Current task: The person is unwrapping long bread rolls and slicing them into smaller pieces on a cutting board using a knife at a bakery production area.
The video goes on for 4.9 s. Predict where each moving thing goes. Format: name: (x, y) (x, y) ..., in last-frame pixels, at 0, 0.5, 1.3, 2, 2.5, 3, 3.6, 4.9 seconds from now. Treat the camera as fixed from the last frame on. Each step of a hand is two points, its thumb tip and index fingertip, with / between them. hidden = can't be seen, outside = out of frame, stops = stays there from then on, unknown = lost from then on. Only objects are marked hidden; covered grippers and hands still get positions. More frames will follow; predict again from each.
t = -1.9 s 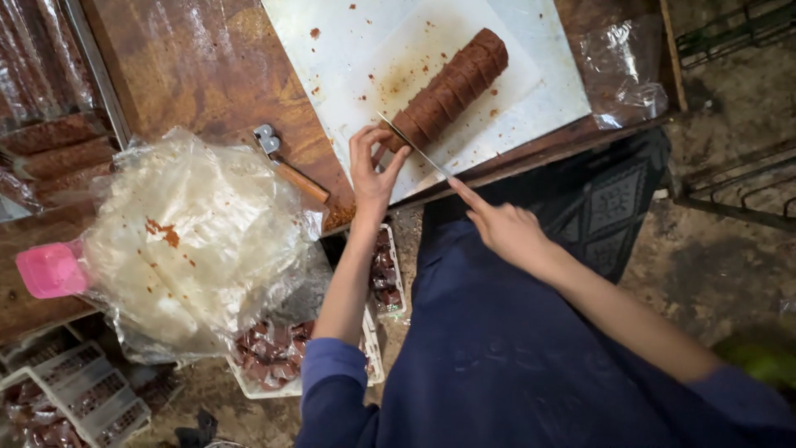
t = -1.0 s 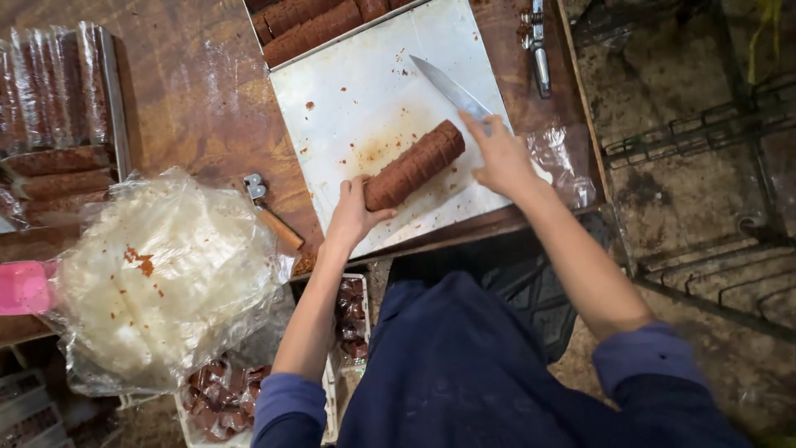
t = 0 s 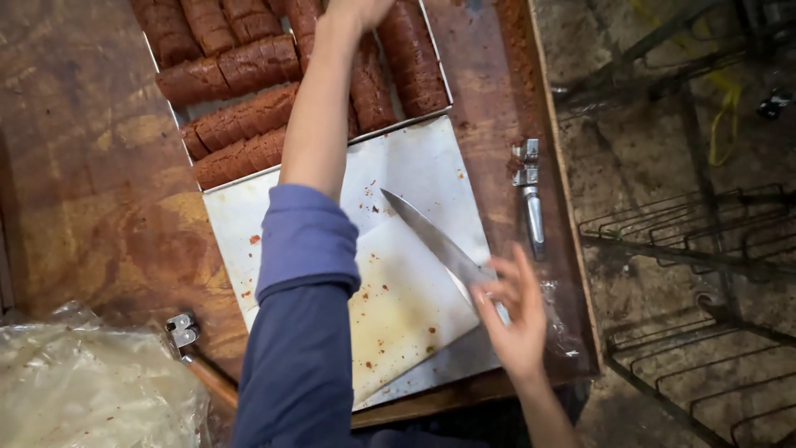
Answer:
brown bread roll: (367, 77) (367, 71) (367, 71) (381, 32) hidden hidden hidden hidden
metal tray of sliced rolls: (292, 75) (292, 75) (299, 89) (277, 34) outside hidden hidden hidden
metal tray of wrapped rolls: outside outside outside outside outside outside outside (57, 162)
left hand: (390, 10)/outside (353, 211)/(349, 196) (194, 127)/(194, 142) (181, 132)/(221, 171) unknown
right hand: (479, 295)/(517, 249) (580, 420)/(600, 388) (497, 104)/(495, 88) outside/(456, 30) outside (155, 87)/(154, 88) (54, 224)/(45, 221) (653, 225)/(645, 219)

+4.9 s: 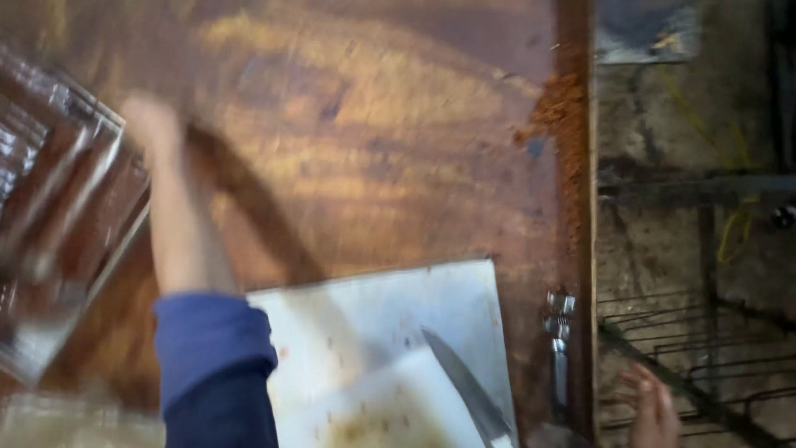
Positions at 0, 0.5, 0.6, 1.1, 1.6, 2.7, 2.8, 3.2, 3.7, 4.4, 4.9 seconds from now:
metal tray of wrapped rolls: (62, 205) (106, 218) (115, 220) (165, 235) (411, 125) (386, 203) stops
plastic-wrapped dark bread roll: hidden hidden hidden hidden (316, 201) (184, 354) (199, 376) (196, 354) stops
pair of plastic-wrapped bread rolls: hidden hidden hidden hidden (439, 201) (439, 201) (439, 201) (439, 201) (439, 201) (465, 216) (455, 223)
right hand: (646, 380)/(639, 365) (579, 352)/(582, 345) (563, 356)/(574, 352) (559, 362)/(559, 356) (556, 341)/(552, 334) (577, 338)/(573, 330) (581, 344)/(582, 335) (577, 396)/(577, 376) (554, 401)/(566, 400) (562, 372)/(561, 366) (570, 363)/(572, 354)

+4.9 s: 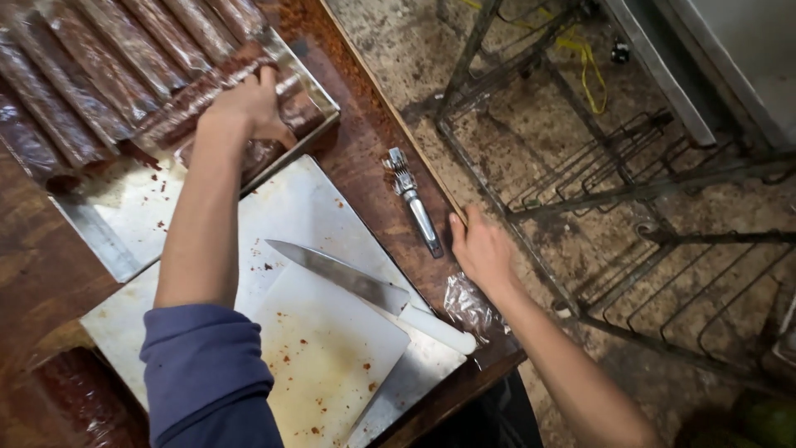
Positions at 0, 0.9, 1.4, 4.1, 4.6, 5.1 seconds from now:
pair of plastic-wrapped bread rolls: (249, 131) (1, 446) outside stops
bunch of plastic-wrapped bread rolls: hidden hidden hidden outside (48, 442) (48, 442)
pair of plastic-wrapped bread rolls: (31, 124) (31, 124) (31, 124) hidden hidden (123, 138)
left hand: (298, 149)/(272, 80) (33, 406)/(1, 407) (216, 118)/(176, 72) (84, 428)/outside unknown
right hand: (455, 215)/(464, 213) (441, 200)/(447, 195) (439, 201)/(452, 196) (441, 178)/(456, 178) stops

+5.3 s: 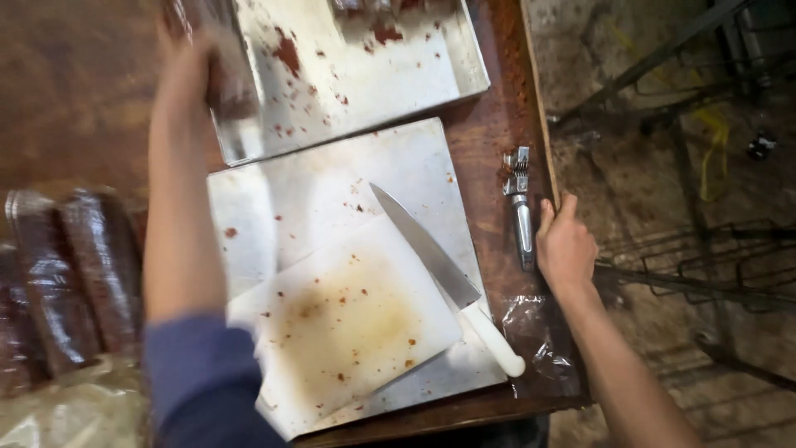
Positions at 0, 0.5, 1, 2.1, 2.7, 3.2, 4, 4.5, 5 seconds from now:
white-handled knife: (451, 280) (451, 280) (451, 280) (451, 280) (451, 280) (451, 280) (451, 280) (451, 280) (480, 290)
pair of plastic-wrapped bread rolls: (214, 52) (83, 272) (109, 295) stops
brown bread roll: hidden hidden hidden (469, 390) outside outside (453, 432) outside (340, 352)
clear plastic wrapper sheet: hidden hidden hidden (482, 415) outside outside outside outside outside
left hand: (233, 70)/(176, 18) (127, 299)/(53, 270) (314, 82)/(283, 41) outside/(457, 375) outside outside outside outside/(325, 417) (378, 366)/(344, 320)
right hand: (545, 207)/(559, 206) (544, 202)/(556, 207) (551, 207)/(560, 210) (491, 353)/(489, 306) (442, 437)/(425, 403) outside/(327, 431) (480, 438)/(433, 384) outside/(424, 402) (502, 360)/(512, 326)

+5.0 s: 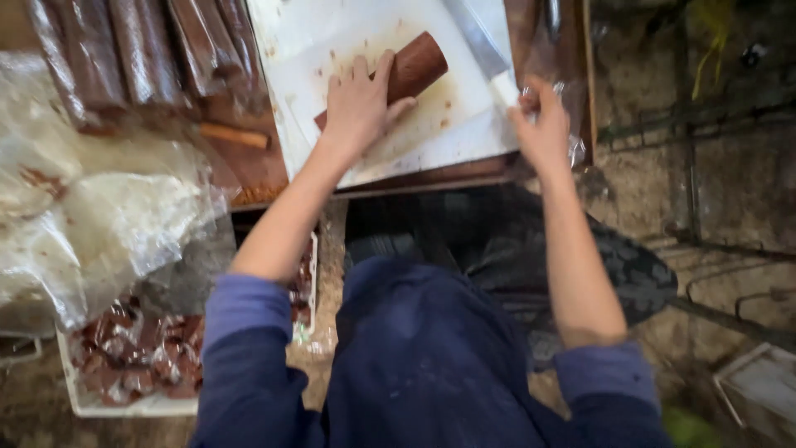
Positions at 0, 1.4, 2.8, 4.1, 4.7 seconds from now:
white-handled knife: (498, 75) (450, 108) (442, 119) (433, 130) (438, 157)
brown bread roll: (383, 85) (384, 98) (387, 98) stops
left hand: (415, 97)/(388, 53) (428, 94)/(425, 73) (415, 103)/(409, 80) (406, 114)/(399, 87) (406, 102)/(397, 88)
right hand: (516, 112)/(527, 79) (474, 174)/(464, 136) (473, 192)/(464, 141) (463, 203)/(455, 153) (460, 223)/(456, 179)

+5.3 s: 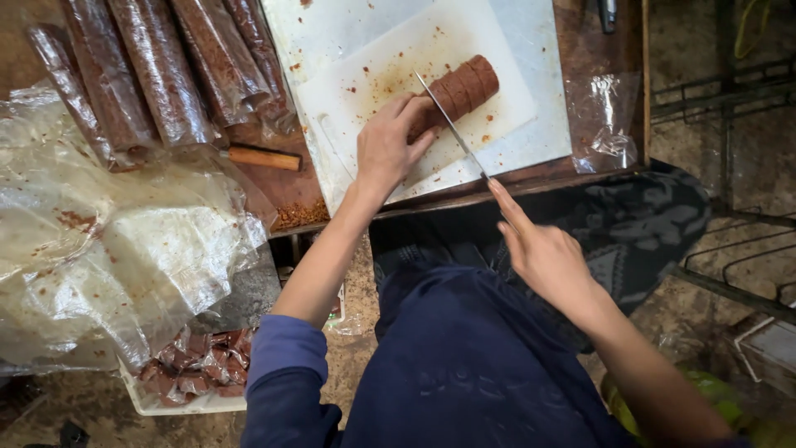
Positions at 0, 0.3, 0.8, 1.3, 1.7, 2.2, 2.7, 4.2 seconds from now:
white-handled knife: (470, 154) (423, 82) (486, 176) (439, 138) (459, 175) (469, 188) (395, 109) (453, 212)
left hand: (436, 132)/(431, 106) (435, 127)/(431, 104) (426, 144)/(424, 113) (420, 147)/(423, 120) (428, 133)/(422, 113) (416, 148)/(413, 121) (418, 148)/(416, 121) (412, 161)/(397, 133)
right hand: (506, 234)/(493, 186) (441, 154)/(430, 102) (519, 255)/(508, 205) (469, 210)/(460, 170) (484, 236)/(476, 194) (501, 252)/(493, 209) (422, 175)/(407, 127) (480, 273)/(466, 226)

